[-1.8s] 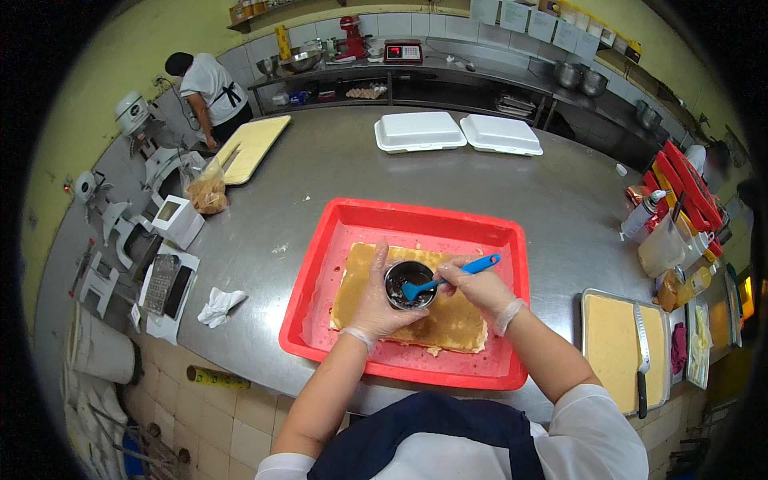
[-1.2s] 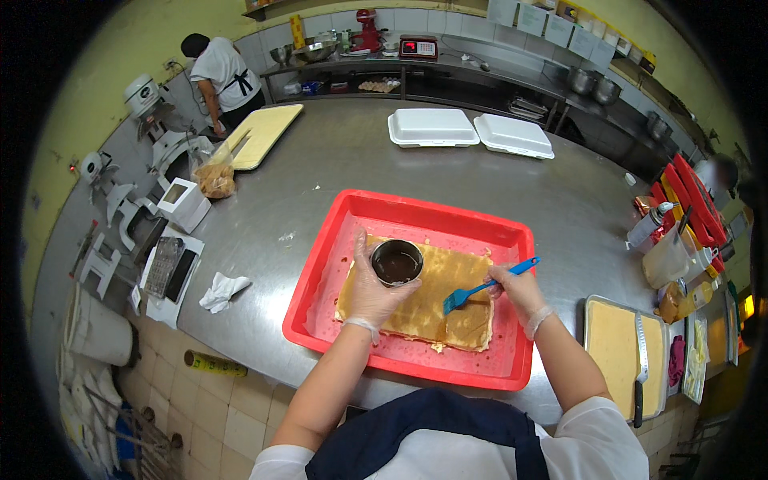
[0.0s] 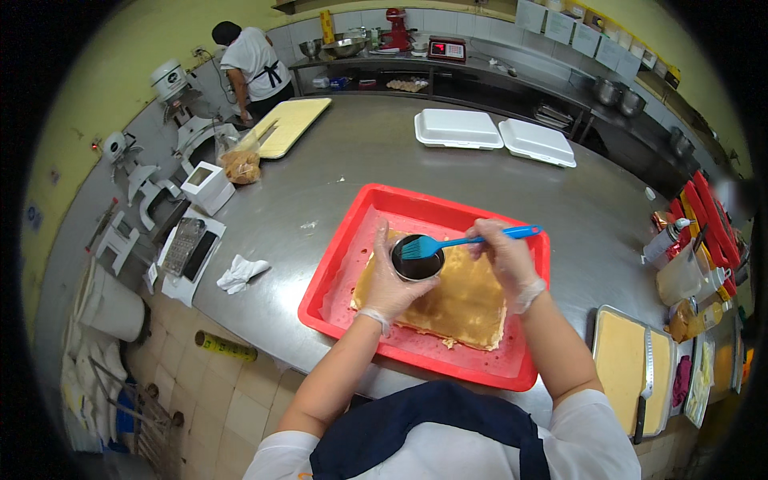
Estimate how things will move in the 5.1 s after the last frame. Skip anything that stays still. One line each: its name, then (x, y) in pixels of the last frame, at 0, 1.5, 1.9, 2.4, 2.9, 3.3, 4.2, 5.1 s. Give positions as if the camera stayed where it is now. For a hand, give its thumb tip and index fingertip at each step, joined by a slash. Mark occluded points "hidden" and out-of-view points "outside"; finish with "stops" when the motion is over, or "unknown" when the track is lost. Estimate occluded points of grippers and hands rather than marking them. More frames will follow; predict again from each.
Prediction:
small round metal cup: (416, 259) (362, 275) (348, 269) (346, 268) (352, 271) (361, 275) (359, 274) (346, 264)
blue silicone pastry brush: (470, 240) (398, 263) (455, 266) (427, 278) (455, 248) (413, 268) (531, 288) (448, 275)
left hand: (438, 282)/(382, 222) (386, 297)/(324, 245) (378, 285)/(307, 245) (376, 283)/(302, 249) (380, 287)/(311, 246) (387, 299)/(324, 242) (383, 297)/(317, 243) (371, 285)/(306, 238)
right hand: (481, 223)/(473, 236) (384, 254)/(385, 266) (449, 251)/(452, 266) (415, 273)/(419, 282) (441, 237)/(447, 250) (408, 257)/(406, 267) (526, 274)/(526, 283) (451, 262)/(446, 272)

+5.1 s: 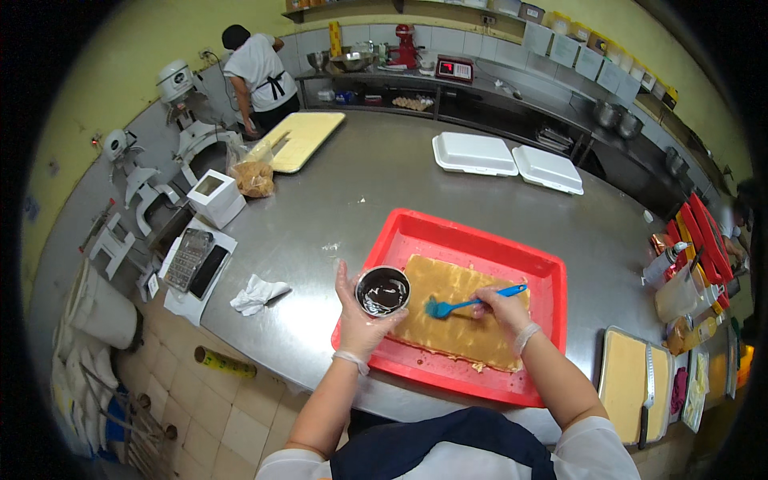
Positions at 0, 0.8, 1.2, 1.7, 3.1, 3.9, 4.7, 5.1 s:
small round metal cup: (383, 292) (322, 286) (344, 265) (307, 259) (323, 268) (321, 240) (324, 246) (324, 246)
blue silicone pastry brush: (475, 301) (414, 280) (443, 250) (511, 261) (482, 267) (323, 251) stops
left hand: (408, 313)/(340, 263) (351, 328)/(319, 244) (368, 305)/(341, 229) (327, 286)/(295, 238) (332, 285)/(309, 243) (329, 258)/(296, 225) (312, 278)/(293, 245) (300, 283)/(283, 248)
right hand: (479, 289)/(474, 298) (440, 276)/(435, 280) (475, 246)/(465, 251) (526, 257)/(518, 262) (484, 256)/(481, 267) (322, 261)/(326, 258) (446, 301)/(461, 280) (413, 292)/(425, 268)

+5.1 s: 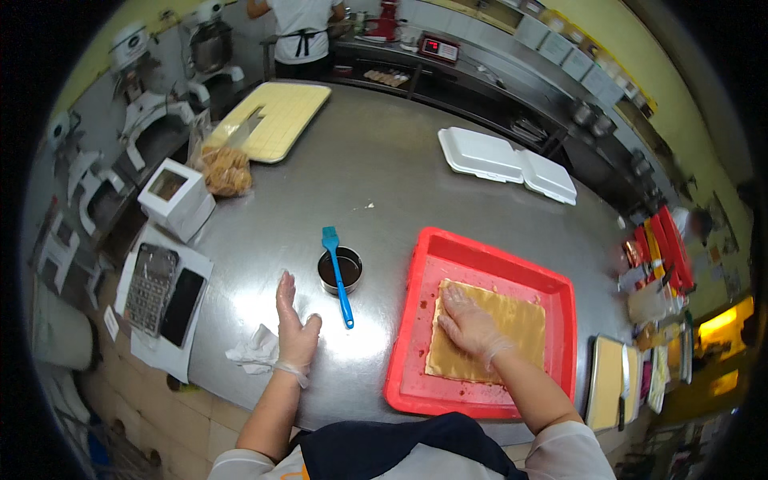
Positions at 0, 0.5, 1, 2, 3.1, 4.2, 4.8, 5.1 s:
left hand: (313, 319)/(284, 275) (312, 322)/(282, 280) (314, 323)/(284, 275) (301, 334)/(275, 290) (474, 414)/(490, 390) (635, 464)/(639, 463) (654, 440)/(656, 436) (671, 428)/(674, 425)
right hand: (442, 319)/(448, 289) (452, 304)/(454, 277) (450, 325)/(454, 292) (467, 349)/(465, 315) (633, 444)/(628, 414) outside (626, 475)/(626, 474) outside

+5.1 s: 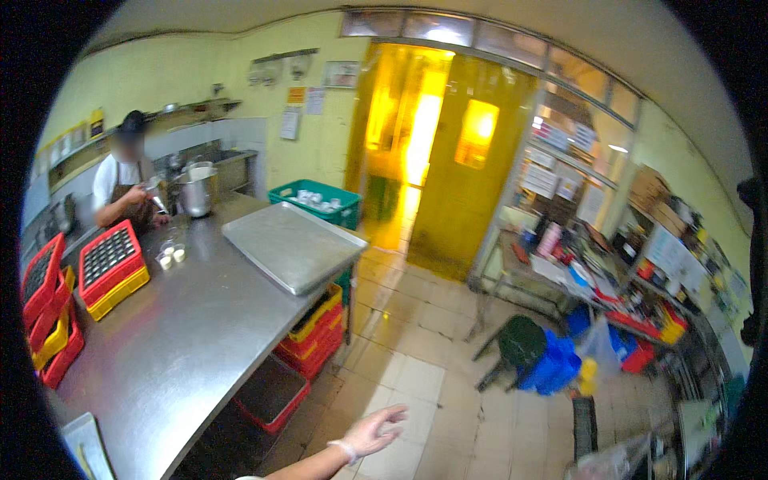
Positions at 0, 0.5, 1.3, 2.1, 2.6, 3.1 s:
yellow plastic strip curtain: (432, 156) (432, 156) (432, 156) (386, 109) hidden hidden
left hand: (401, 434)/(405, 410) (375, 282)/(370, 274) (406, 173)/(403, 169) (387, 132)/(384, 129) (377, 133)/(373, 132) (412, 147)/(411, 145)
right hand: (515, 469)/(522, 465) (472, 285)/(474, 283) (432, 242)/(435, 244) (424, 197)/(425, 200) (426, 185)/(427, 188) (444, 197)/(446, 201)

